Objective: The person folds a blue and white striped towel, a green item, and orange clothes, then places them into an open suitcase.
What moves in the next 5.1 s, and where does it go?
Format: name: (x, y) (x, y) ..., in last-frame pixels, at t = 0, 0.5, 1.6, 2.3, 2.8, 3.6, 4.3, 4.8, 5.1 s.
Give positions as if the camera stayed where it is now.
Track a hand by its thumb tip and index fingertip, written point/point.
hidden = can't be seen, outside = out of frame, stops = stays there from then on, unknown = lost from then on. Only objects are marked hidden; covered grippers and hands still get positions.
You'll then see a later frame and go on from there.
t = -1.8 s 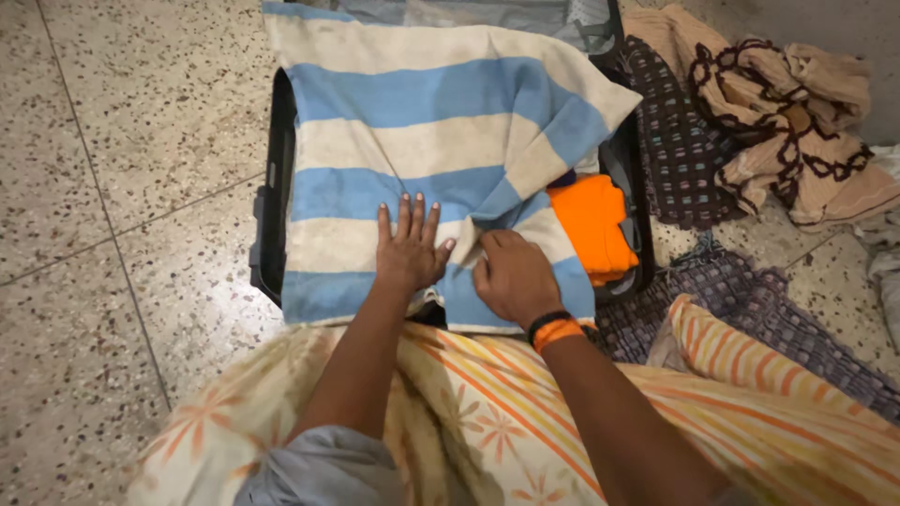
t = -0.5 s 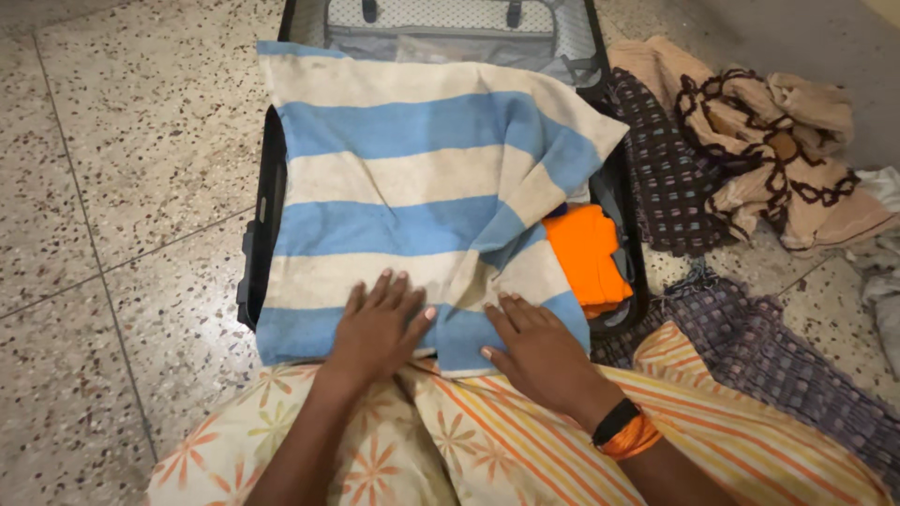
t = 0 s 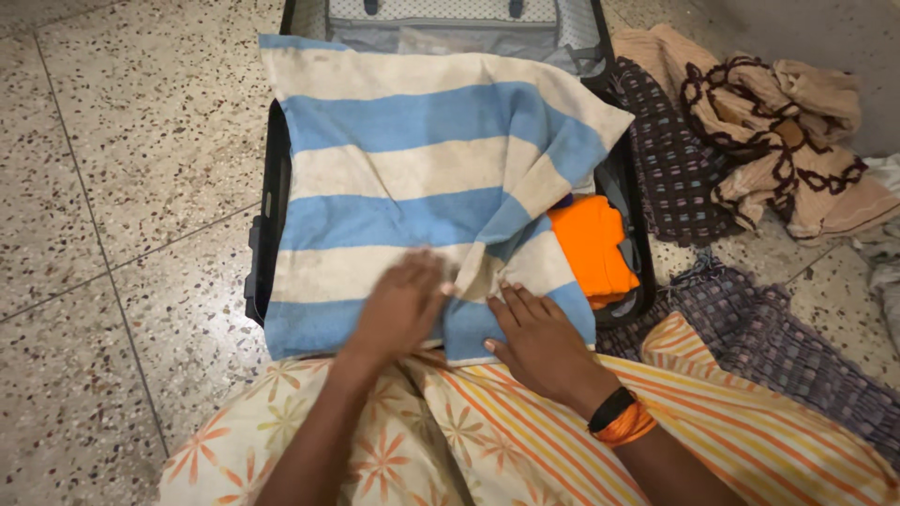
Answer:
blue and white striped towel: (429, 195) (430, 194) (431, 196) (431, 197) (432, 194) (428, 197) (446, 196) stops
left hand: (445, 289)/(442, 259) (391, 271)/(362, 237) (427, 297)/(420, 266) (466, 285)/(463, 287) (451, 286)/(460, 286) (395, 285)/(387, 286) (440, 287)/(435, 299) (408, 283)/(406, 284) (401, 288)/(395, 291)
right hand: (490, 343)/(495, 297) (489, 343)/(494, 298) (488, 344)/(494, 296) (481, 374)/(482, 283) (524, 328)/(499, 282) (532, 336)/(504, 296) (588, 305)/(573, 266) (588, 307)/(579, 265) (577, 311)/(568, 268)

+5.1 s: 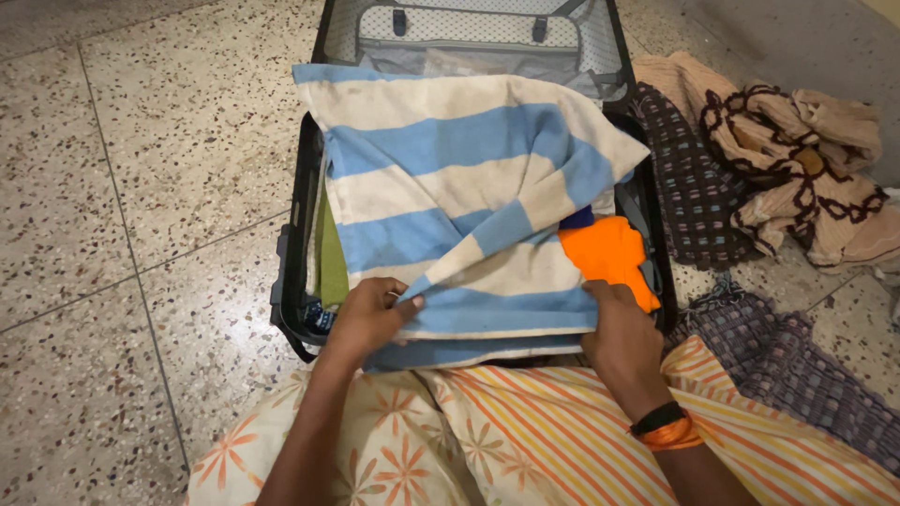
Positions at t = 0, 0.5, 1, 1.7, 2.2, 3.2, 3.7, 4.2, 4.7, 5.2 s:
blue and white striped towel: (467, 214) (466, 214) (471, 215) (475, 220) (475, 222) (487, 204) (504, 214) stops
left hand: (423, 300)/(416, 302) (408, 319)/(399, 319) (415, 327)/(404, 324) (405, 351)/(387, 364) (401, 350)/(387, 361) (441, 324)/(435, 299) (483, 349)/(491, 324) (506, 370)/(511, 346) (520, 384)/(524, 359) (508, 343)/(511, 330)
right hand: (598, 329)/(590, 286) (589, 335)/(580, 289) (597, 317)/(599, 283) (591, 323)/(588, 289) (581, 326)/(585, 292) (628, 300)/(601, 276) (665, 287)/(648, 255) (603, 321)/(572, 288) (541, 298)/(552, 279) (514, 392)/(495, 324)

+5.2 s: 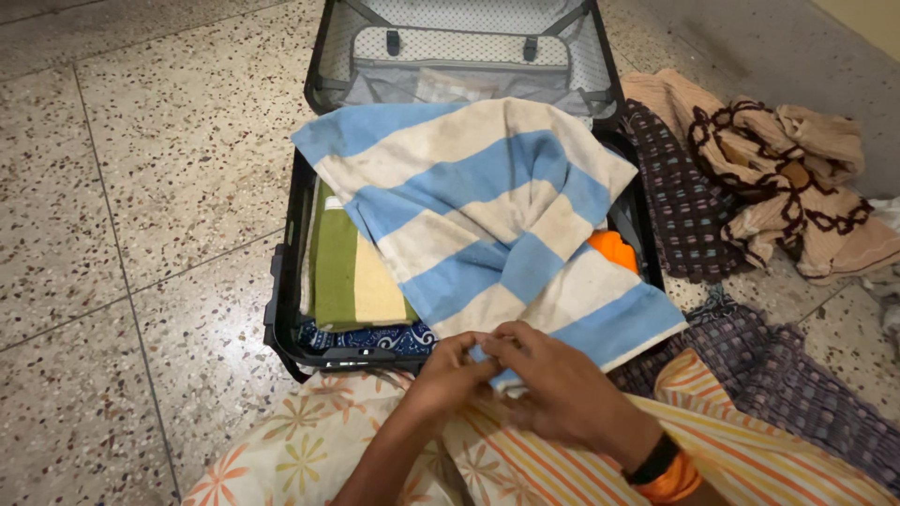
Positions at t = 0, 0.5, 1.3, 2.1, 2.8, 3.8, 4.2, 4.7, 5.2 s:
blue and white striped towel: (495, 236) (497, 231) (506, 222) (455, 213) (472, 265) (471, 262) (471, 232) (511, 217) (513, 252)
left hand: (501, 363)/(504, 349) (484, 330)/(481, 343) (494, 258)/(411, 237) (377, 220)/(388, 217) (365, 284)/(356, 272) (489, 349)/(451, 259) (458, 243)/(452, 223) (466, 271)/(483, 239) (452, 311)/(441, 286)
right hand: (508, 414)/(487, 345) (563, 364)/(525, 323) (564, 391)/(532, 367) (655, 311)/(621, 290) (683, 337)/(649, 332) (694, 293)/(673, 274) (675, 231)/(675, 232) (724, 279)/(680, 264) (609, 335)/(578, 302)

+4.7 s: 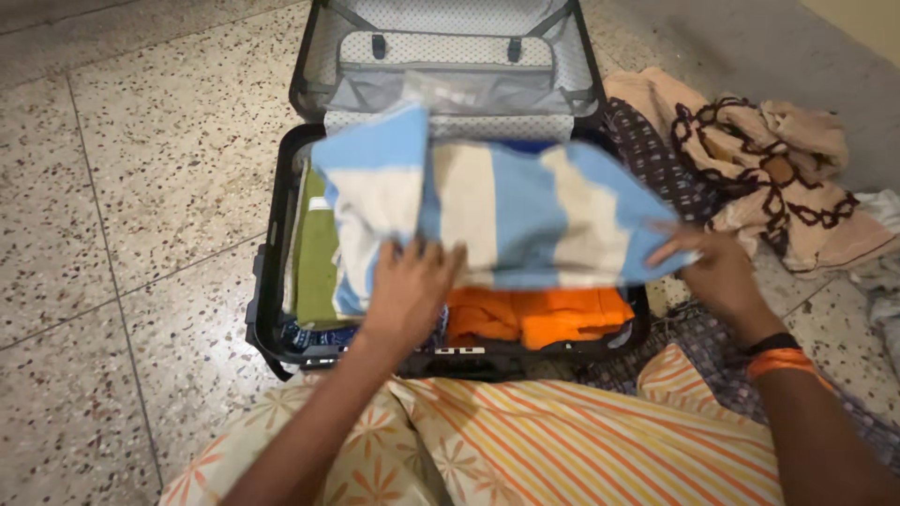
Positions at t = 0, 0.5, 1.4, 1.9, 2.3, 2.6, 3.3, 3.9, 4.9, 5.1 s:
blue and white striped towel: (485, 218) (488, 253) (487, 256) (485, 258) (477, 257) (480, 262) (486, 263) (468, 270) (447, 274) (446, 275)
left hand: (441, 273)/(457, 240) (427, 312)/(416, 288) (361, 267)/(372, 260) (363, 263)/(381, 250) (330, 271)/(318, 264) (312, 273)/(313, 251) (368, 310)/(378, 301) (315, 319)/(312, 288) (329, 323)/(319, 291) (310, 319)/(290, 295)
right hand: (695, 276)/(653, 262) (583, 334)/(553, 301) (467, 350)/(465, 313) (469, 348)/(469, 313) (469, 344)/(469, 312) (466, 348)/(467, 311) (404, 335)/(406, 329) (372, 342)/(394, 275) (351, 365)/(330, 297) (349, 338)/(326, 300)

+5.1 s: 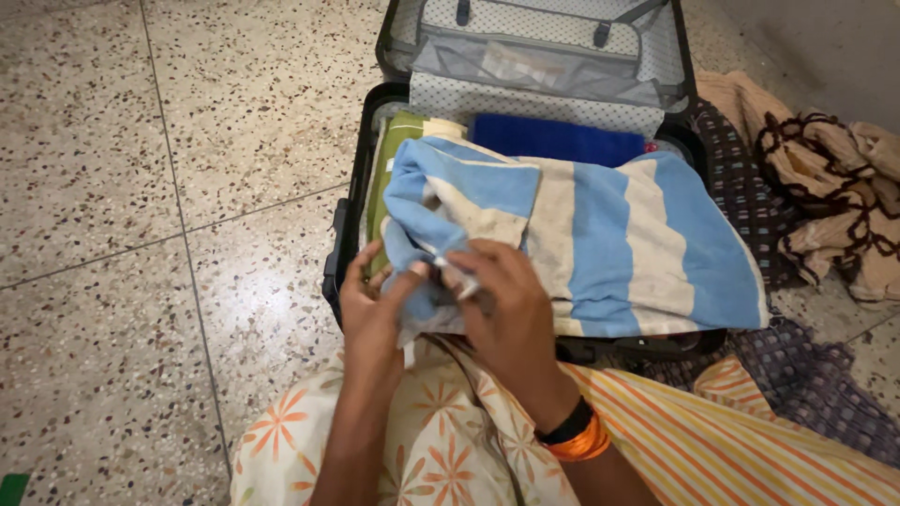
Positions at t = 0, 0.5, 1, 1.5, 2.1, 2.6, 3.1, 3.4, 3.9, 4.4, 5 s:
blue and white striped towel: (567, 243) (561, 244) (556, 246) (557, 247) (555, 247) (553, 243) (547, 243) (514, 199) (534, 227) (554, 250) (560, 260)
left hand: (414, 270)/(392, 245) (383, 261)/(389, 254) (355, 271)/(364, 313) (372, 321)/(377, 330) (343, 321)/(328, 297) (467, 272)/(468, 240) (467, 270)/(465, 248) (476, 254)/(468, 236) (376, 201)/(410, 197) (418, 288)/(417, 271) (381, 280)/(378, 285)
right hand: (466, 292)/(452, 251) (492, 242)/(508, 227) (380, 321)/(383, 303) (371, 357)/(370, 342) (504, 289)/(504, 274) (534, 238)/(539, 227) (537, 152)/(538, 159) (524, 7)/outside (411, 267)/(411, 255) (531, 335)/(529, 317) (682, 327)/(677, 307)

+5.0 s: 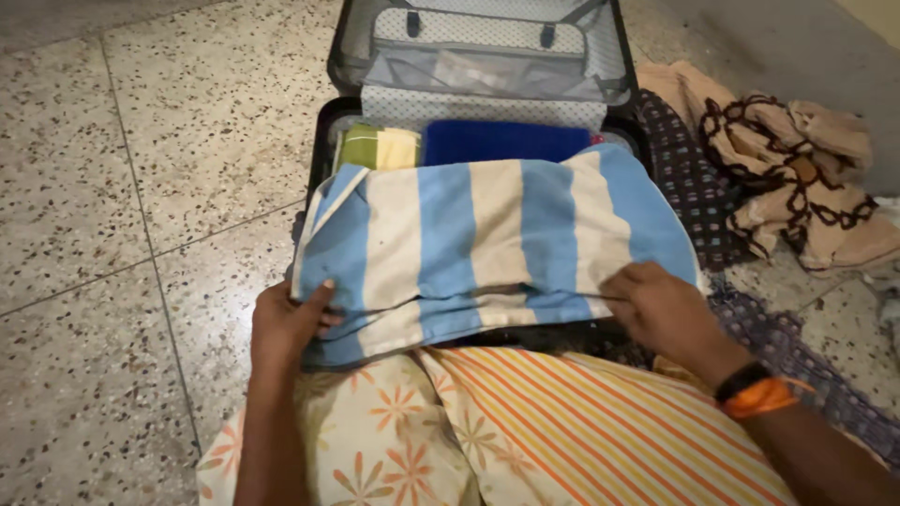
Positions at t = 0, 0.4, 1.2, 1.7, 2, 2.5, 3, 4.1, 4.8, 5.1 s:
blue and white striped towel: (495, 253) (487, 253) (486, 253) (480, 254) (480, 256) (481, 246) (484, 236) (496, 185) (484, 209) (484, 215)
left hand: (328, 286)/(329, 291) (300, 283)/(297, 284) (470, 315)/(462, 286) (476, 338)/(476, 306) (453, 333)/(481, 310) (443, 322)/(468, 301) (437, 313)/(449, 287) (296, 83)/(293, 59) (429, 277)/(427, 253) (377, 268)/(365, 247)
right hand: (611, 307)/(607, 288) (642, 287)/(628, 276) (653, 294)/(634, 260) (670, 280)/(701, 266) (660, 277)/(687, 298) (695, 235)/(698, 215) (697, 232)/(698, 188) (731, 109)/(730, 97) (565, 322)/(554, 283) (579, 323)/(569, 283)

